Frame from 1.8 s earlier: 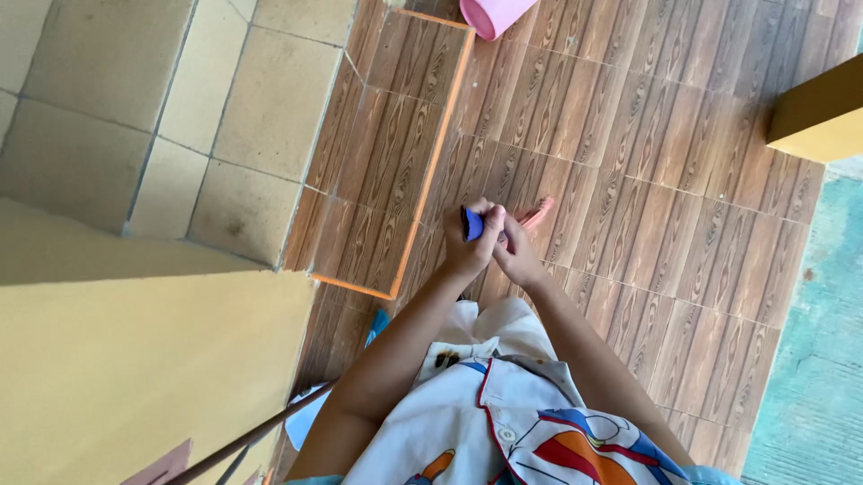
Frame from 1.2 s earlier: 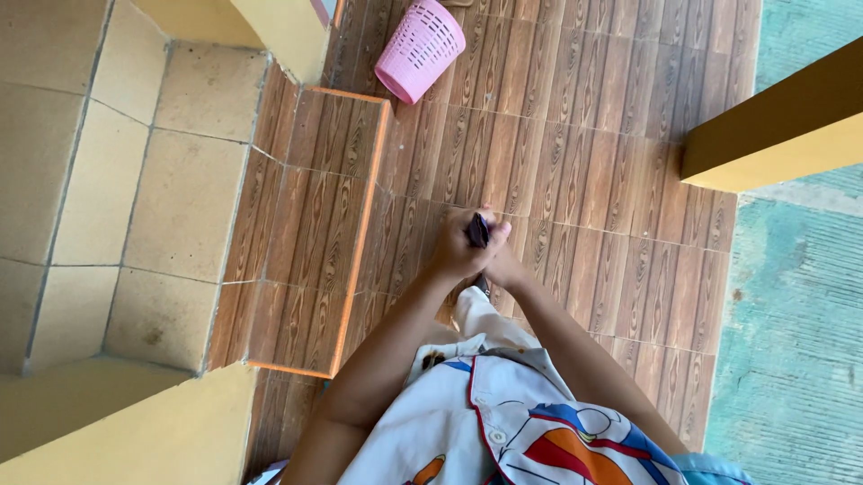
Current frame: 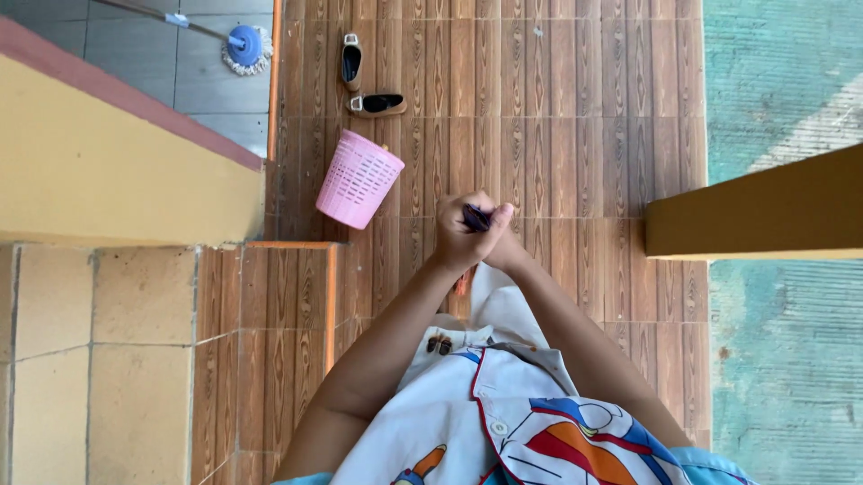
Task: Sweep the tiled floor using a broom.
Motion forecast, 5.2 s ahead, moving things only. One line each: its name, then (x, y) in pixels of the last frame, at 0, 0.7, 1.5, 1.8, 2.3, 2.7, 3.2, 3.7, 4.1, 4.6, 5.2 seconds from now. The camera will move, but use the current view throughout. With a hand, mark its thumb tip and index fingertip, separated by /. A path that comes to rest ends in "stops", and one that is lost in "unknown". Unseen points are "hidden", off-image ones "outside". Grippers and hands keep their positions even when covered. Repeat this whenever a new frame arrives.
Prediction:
broom with pink head and purple handle: (475, 222) (515, 69) outside outside outside outside outside outside outside outside outside
left hand: (509, 207)/(485, 226) (570, 41)/(549, 56) outside outside outside outside outside outside outside outside outside
right hand: (466, 231)/(469, 228) (501, 125)/(513, 126) outside outside outside outside outside outside outside outside outside

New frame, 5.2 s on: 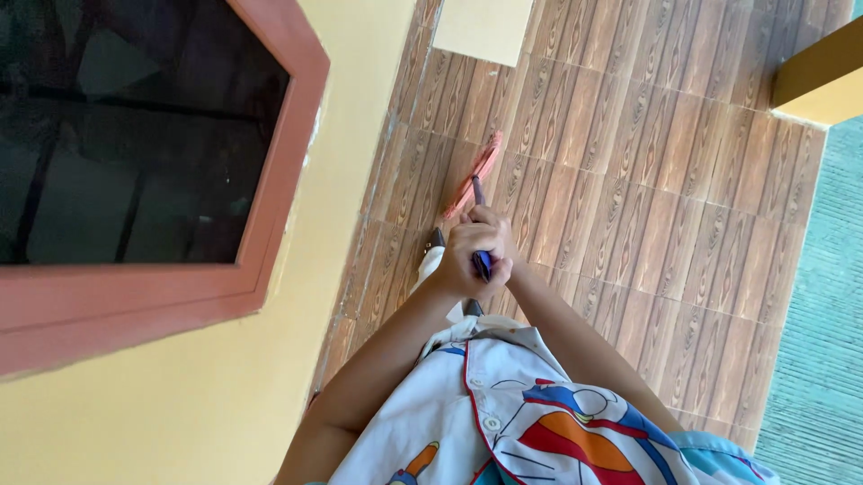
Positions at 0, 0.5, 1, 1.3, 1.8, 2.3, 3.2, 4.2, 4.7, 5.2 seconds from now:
broom with pink head and purple handle: (479, 194) (469, 105) (509, 34) outside outside outside outside outside outside outside
left hand: (506, 259)/(490, 261) (493, 159)/(476, 159) (547, 59)/(529, 60) (582, 9)/(563, 12) outside outside outside outside outside outside
right hand: (463, 216)/(475, 225) (456, 138)/(466, 149) (494, 80)/(503, 93) (523, 31)/(530, 40) outside outside outside outside outside outside

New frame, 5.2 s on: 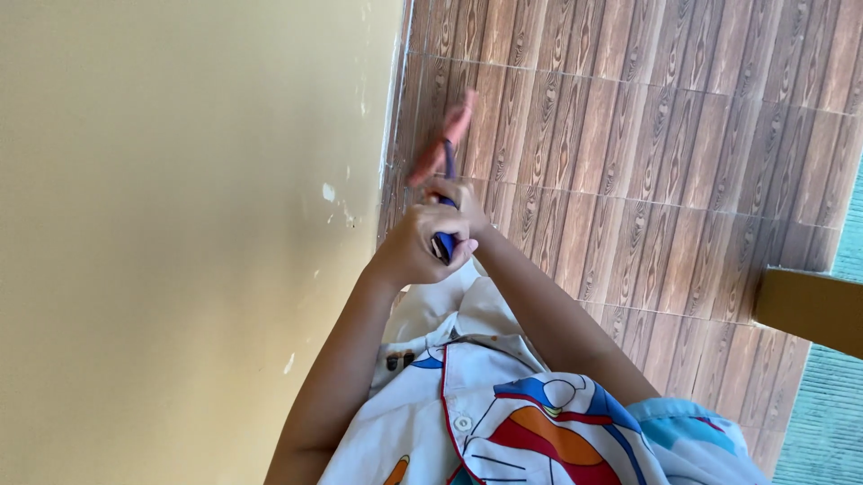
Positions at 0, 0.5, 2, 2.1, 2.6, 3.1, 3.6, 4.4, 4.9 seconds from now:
broom with pink head and purple handle: (449, 164) (463, 158) (561, 118) (536, 102) (561, 117) (472, 120) (519, 174) (548, 200) (562, 188)
left hand: (470, 245)/(457, 244) (484, 228)/(452, 230) (583, 160)/(558, 171) (580, 150)/(549, 164) (587, 152)/(556, 160) (570, 189)/(545, 193) (519, 227)/(493, 230) (534, 242)/(512, 244) (605, 247)/(590, 250)
right hand: (429, 202)/(431, 199) (433, 188)/(436, 188) (512, 166)/(512, 159) (489, 155)/(488, 146) (512, 169)/(514, 163) (486, 178)/(469, 151) (470, 205)/(469, 190) (493, 217)/(495, 205) (537, 196)/(532, 171)

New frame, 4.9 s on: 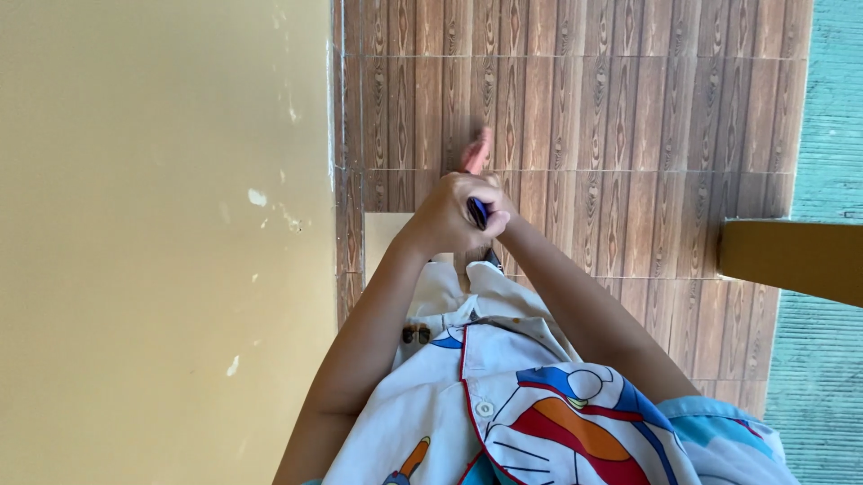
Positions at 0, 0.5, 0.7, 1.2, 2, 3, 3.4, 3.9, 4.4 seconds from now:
broom with pink head and purple handle: (472, 167) (482, 166) (493, 173) (586, 212) (530, 215) (332, 276) (431, 262) (378, 271) (540, 264)
left hand: (503, 217)/(489, 221) (574, 244)/(540, 245) (578, 238)/(553, 239) (579, 240)/(552, 245) (534, 277)/(499, 286) (391, 343)/(366, 356) (443, 324)/(423, 332) (483, 321)/(457, 322) (566, 331)/(534, 332)
right hand: (463, 179)/(455, 156) (480, 175)/(481, 161) (486, 194)/(475, 188) (513, 223)/(513, 208) (476, 248)/(479, 234) (365, 265)/(379, 235) (419, 282)/(418, 280) (415, 271)/(415, 269) (501, 263)/(513, 272)

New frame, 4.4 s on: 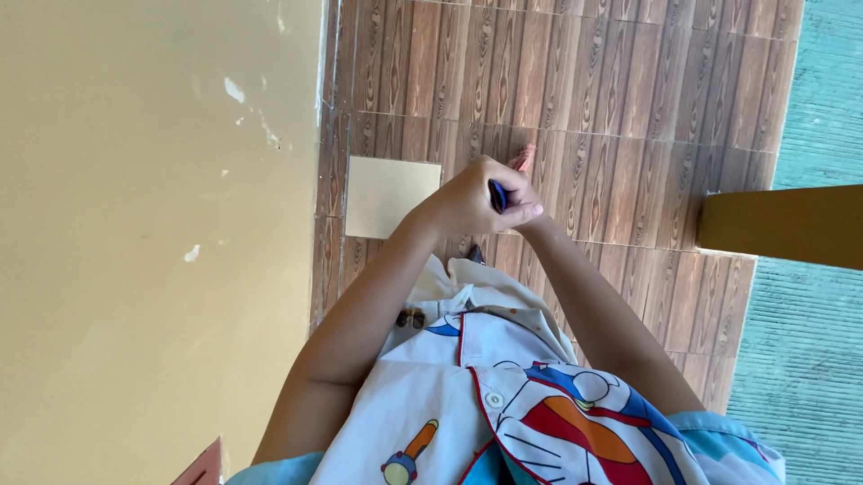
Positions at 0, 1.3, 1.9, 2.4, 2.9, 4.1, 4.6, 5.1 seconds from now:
broom with pink head and purple handle: (518, 168) (446, 166) (498, 150) (539, 183) (517, 110) (692, 163) (641, 114) (710, 190)
left hand: (537, 214)/(504, 217) (531, 237)/(505, 238) (529, 225)/(496, 221) (517, 240)/(496, 235) (565, 197)/(542, 197) (721, 200)/(696, 198) (698, 201)/(680, 200) (733, 210)/(701, 211)
right hand: (481, 183)/(492, 195) (451, 192)/(449, 191) (461, 176)/(462, 173) (488, 215)/(495, 208) (494, 146)/(495, 148) (618, 190)/(626, 186) (598, 149)/(597, 150) (628, 198)/(629, 191)

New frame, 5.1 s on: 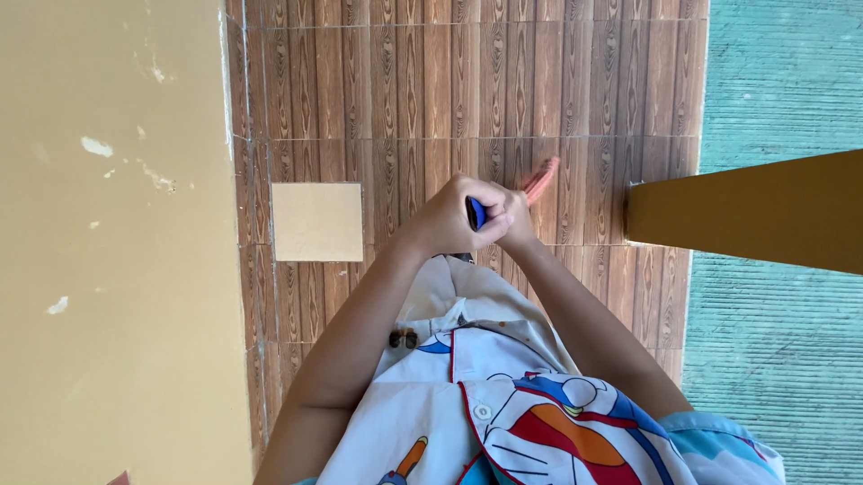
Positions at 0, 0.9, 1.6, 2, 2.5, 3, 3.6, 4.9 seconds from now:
broom with pink head and purple handle: (523, 197) (523, 207) (503, 201) (429, 142) (576, 188) (583, 117) (617, 127) (668, 193)
left hand: (509, 221)/(479, 225) (501, 236)/(476, 240) (485, 242)/(459, 244) (474, 220)/(449, 222) (573, 216)/(540, 214) (655, 191)/(631, 191) (695, 194)/(662, 185) (679, 219)/(655, 205)
right hand: (475, 207)/(477, 201) (469, 220)/(477, 212) (457, 222)/(458, 212) (421, 173)/(423, 168) (515, 206)/(522, 197) (560, 152)/(560, 151) (619, 142)/(601, 142) (585, 202)/(590, 197)

